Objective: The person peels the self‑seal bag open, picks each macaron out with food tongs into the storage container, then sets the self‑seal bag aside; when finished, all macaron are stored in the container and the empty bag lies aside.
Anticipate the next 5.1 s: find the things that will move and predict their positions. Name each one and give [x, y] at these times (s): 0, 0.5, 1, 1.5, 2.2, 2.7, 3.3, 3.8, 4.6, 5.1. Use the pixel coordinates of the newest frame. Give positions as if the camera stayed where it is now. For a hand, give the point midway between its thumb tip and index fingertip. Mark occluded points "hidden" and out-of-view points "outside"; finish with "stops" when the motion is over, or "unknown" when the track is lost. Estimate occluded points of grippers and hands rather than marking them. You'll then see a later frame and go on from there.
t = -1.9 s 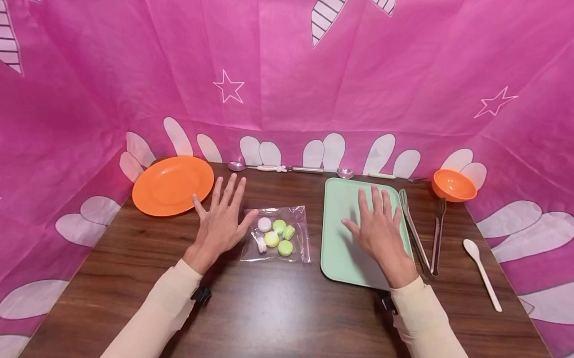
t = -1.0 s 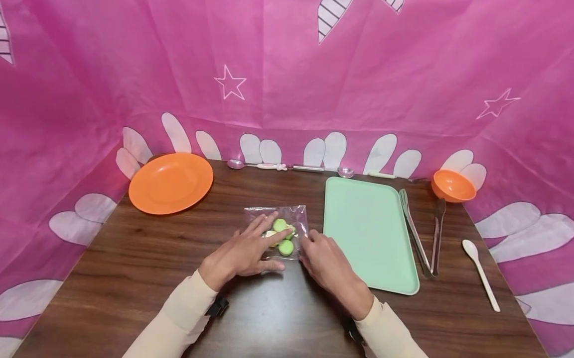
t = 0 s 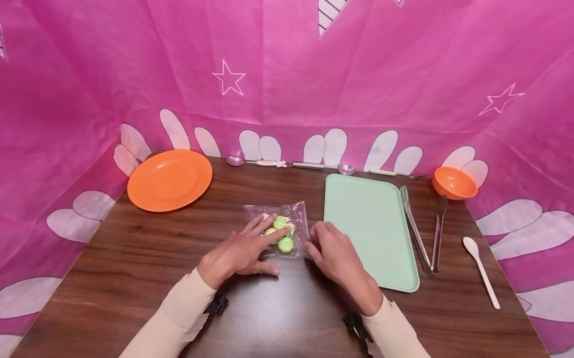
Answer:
right hand: [317, 244] [311, 235] [314, 248] [325, 241] [314, 226] [316, 219] [316, 212] [339, 202] [437, 216] [441, 232]

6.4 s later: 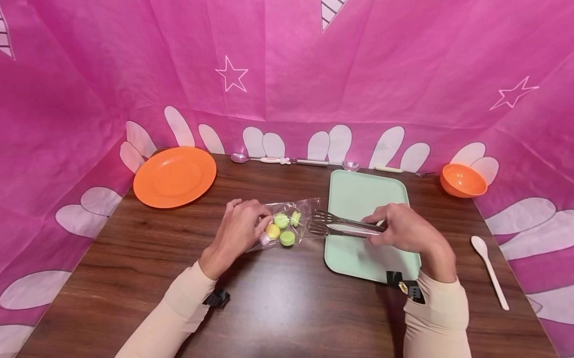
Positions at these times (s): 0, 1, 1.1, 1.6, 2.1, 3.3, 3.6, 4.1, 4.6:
metal food tongs: [350, 227] [382, 192] [380, 192] [372, 191] [364, 220] [323, 235] [346, 216] [369, 196] [344, 196]
green macaron: [296, 218] [358, 176] [358, 176] [349, 178] stops
green macaron: [287, 239] [287, 239] [287, 239] [287, 239] [287, 239] [285, 242] [306, 213] [321, 187] [317, 187]
right hand: [373, 235] [401, 207] [399, 206] [391, 205] [390, 230] [351, 239] [373, 225] [393, 210] [366, 206]

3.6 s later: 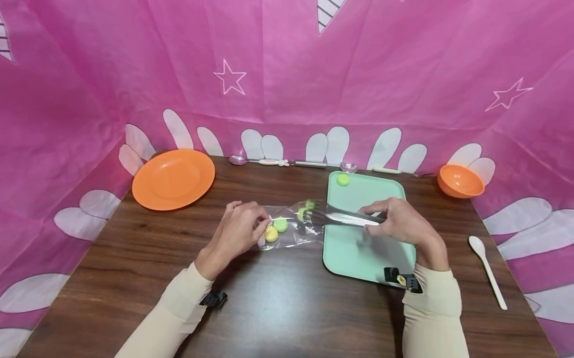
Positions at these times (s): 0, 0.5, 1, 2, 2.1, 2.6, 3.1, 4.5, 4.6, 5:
metal food tongs: [343, 217] [366, 197] [342, 197] [388, 192] [392, 189] [342, 225] [310, 221] [404, 198] [405, 198] [395, 198]
green macaron: [304, 214] [319, 188] [315, 188] [363, 182] stops
green macaron: [280, 225] [280, 225] [280, 225] [280, 225] [280, 225] [280, 225] [277, 222] [382, 182] stops
left hand: [273, 223] [274, 223] [274, 223] [274, 223] [274, 223] [274, 223] [273, 223] [254, 231] [257, 232] [255, 228]
right hand: [371, 226] [390, 210] [364, 207] [409, 204] [410, 205] [368, 232] [338, 228] [429, 211] [430, 211] [420, 212]

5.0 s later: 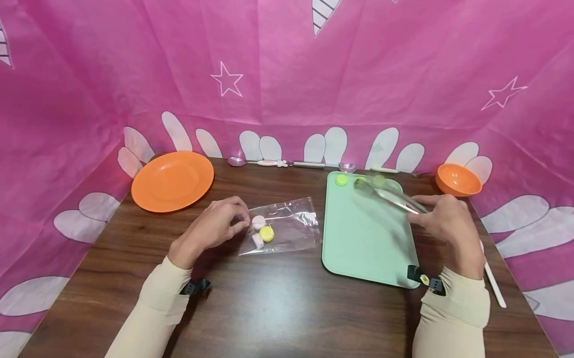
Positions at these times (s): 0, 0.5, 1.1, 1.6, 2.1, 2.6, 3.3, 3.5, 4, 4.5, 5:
metal food tongs: [393, 197] [345, 223] [302, 230] [293, 229] [334, 207] [374, 202] [402, 194] [400, 196] [402, 195] [339, 221] [294, 229]
yellow macaron: [266, 234] [266, 234] [266, 234] [261, 231] [296, 203] [346, 191] stops
right hand: [417, 211] [372, 230] [329, 233] [321, 232] [360, 218] [401, 213] [427, 207] [424, 207] [427, 209] [365, 228] [321, 231]

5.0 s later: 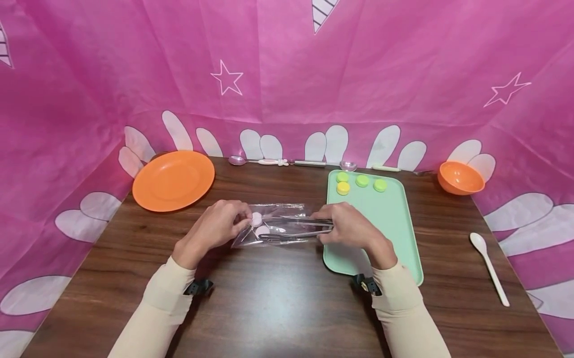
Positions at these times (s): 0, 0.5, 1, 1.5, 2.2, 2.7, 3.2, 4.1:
metal food tongs: [295, 228] [307, 222] [386, 201] [390, 198] [301, 220] [290, 225] [347, 203] [413, 203]
pale pink macaron: [262, 232] [274, 224] [360, 190] stops
pale pink macaron: [257, 219] [257, 219] [257, 219] [257, 219] [257, 219] [256, 222] [310, 196] [377, 197]
right hand: [322, 230] [337, 226] [412, 210] [414, 210] [326, 225] [313, 228] [373, 214] [442, 217]

